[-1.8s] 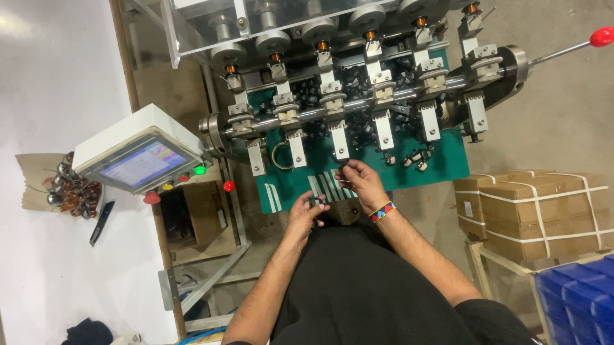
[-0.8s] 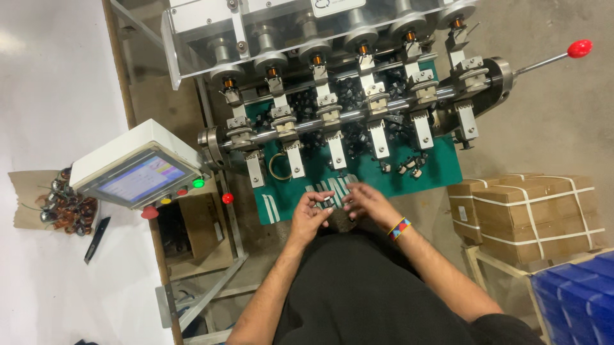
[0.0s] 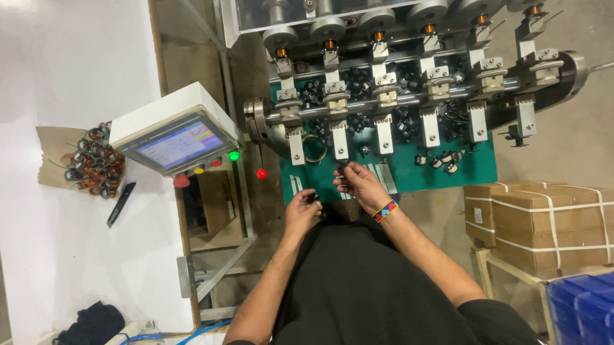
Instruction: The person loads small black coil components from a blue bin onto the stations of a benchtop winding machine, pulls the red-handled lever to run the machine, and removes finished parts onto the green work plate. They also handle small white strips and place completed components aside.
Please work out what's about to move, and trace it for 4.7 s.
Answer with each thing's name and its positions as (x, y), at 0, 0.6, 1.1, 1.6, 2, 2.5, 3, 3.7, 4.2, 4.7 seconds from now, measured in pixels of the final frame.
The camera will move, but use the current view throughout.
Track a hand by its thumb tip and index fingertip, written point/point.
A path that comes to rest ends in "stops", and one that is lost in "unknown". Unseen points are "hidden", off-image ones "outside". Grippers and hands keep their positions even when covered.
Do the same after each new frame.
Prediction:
black plastic bobbin: (311, 198) (306, 194) (316, 188) (298, 172) (298, 169) (293, 170) stops
bunch of taped black coils: (440, 161) (440, 161) (440, 161) (440, 161) (440, 161) (439, 163) (422, 158) (418, 157) (370, 183) outside
left hand: (319, 201)/(315, 188) (317, 198)/(312, 187) (317, 196)/(315, 178) (306, 220)/(298, 211) (316, 222)/(308, 214) (299, 241)/(293, 243) (313, 241)/(309, 245) (338, 279)/(334, 285) (338, 276)/(333, 277) (327, 303)/(323, 299)
right hand: (349, 168)/(341, 169) (349, 171)/(342, 171) (322, 192)/(318, 190) (304, 174)/(301, 173) (299, 170)/(296, 173) (423, 160)/(443, 151) (407, 162)/(410, 152) (410, 167)/(408, 158) (364, 186)/(361, 177) (281, 344)/(270, 343)

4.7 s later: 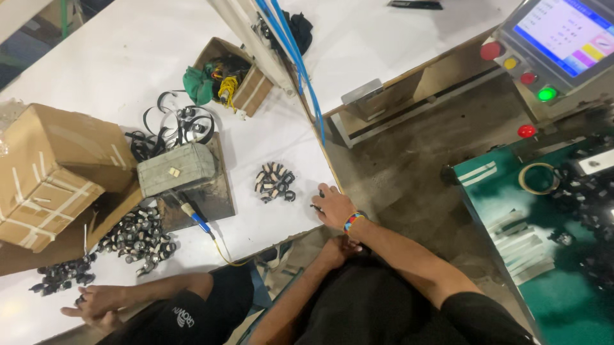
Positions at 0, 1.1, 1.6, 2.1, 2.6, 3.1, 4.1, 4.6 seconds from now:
roll of pale tape: (539, 178) (519, 190) (509, 313) (509, 340) (496, 330) (501, 325) (495, 315) (495, 312)
left hand: (362, 248)/(360, 242) (432, 241)/(435, 224) (491, 308)/(497, 296) (547, 316)/(550, 310) (515, 312)/(532, 300) (535, 308)/(549, 299) (496, 299)/(510, 288) (530, 296)/(544, 291)
right hand: (318, 214)/(315, 203) (505, 205)/(510, 201) (486, 310)/(491, 306) (518, 333)/(496, 322) (496, 316)/(485, 313) (505, 312)/(487, 305) (501, 305)/(498, 300) (501, 299)/(482, 294)

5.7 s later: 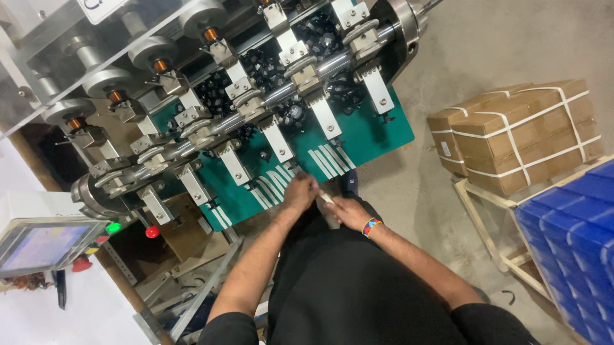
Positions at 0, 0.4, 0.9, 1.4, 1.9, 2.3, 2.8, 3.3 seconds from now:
roll of pale tape: (327, 199) (337, 195) (332, 201) (321, 208) (286, 226) (280, 218) (276, 224) (267, 230)
white tape strip: hidden hidden (316, 182) (302, 173) stops
left hand: (321, 185)/(315, 182) (312, 161)/(306, 152) (307, 165)/(304, 163) (316, 205)/(305, 195) (252, 194)/(251, 194) (250, 187)/(245, 178) (254, 193)/(249, 183) (269, 224)/(261, 212)
right hand: (321, 201)/(325, 208) (321, 190)/(325, 192) (324, 191)/(319, 198) (310, 215)/(310, 200) (278, 217)/(279, 228) (267, 211)/(273, 219) (266, 215)/(266, 225) (256, 237)/(259, 230)

